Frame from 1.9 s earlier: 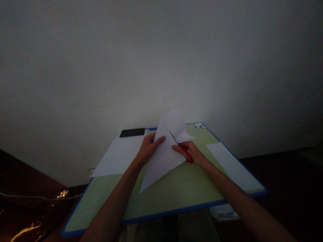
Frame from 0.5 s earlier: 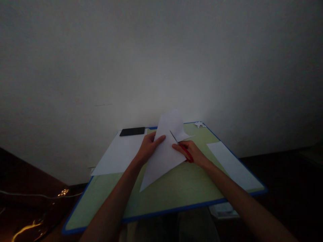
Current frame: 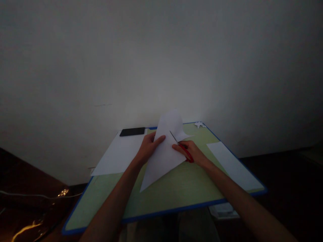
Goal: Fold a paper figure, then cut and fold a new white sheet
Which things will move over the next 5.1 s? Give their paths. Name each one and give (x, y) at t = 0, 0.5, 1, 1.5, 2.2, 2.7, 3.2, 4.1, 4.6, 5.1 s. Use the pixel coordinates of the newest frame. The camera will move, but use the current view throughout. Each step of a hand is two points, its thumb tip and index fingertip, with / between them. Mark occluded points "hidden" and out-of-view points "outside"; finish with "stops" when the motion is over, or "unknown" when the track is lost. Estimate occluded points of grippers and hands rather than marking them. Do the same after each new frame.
white paper sheet: (167, 143) (167, 144) (166, 144) (165, 145) (167, 145) (168, 146) (169, 149) stops
left hand: (166, 137)/(166, 136) (166, 137)/(166, 136) (166, 136)/(165, 136) (165, 136)/(165, 136) (167, 137)/(166, 136) (168, 138)/(168, 137) (170, 141)/(171, 141) (169, 138)/(168, 139) stops
right hand: (173, 147)/(172, 151) (173, 147)/(172, 150) (172, 147)/(171, 151) (172, 150)/(171, 151) (176, 145)/(178, 154) (173, 146)/(173, 153) (173, 147)/(170, 148) (172, 147)/(170, 151) stops

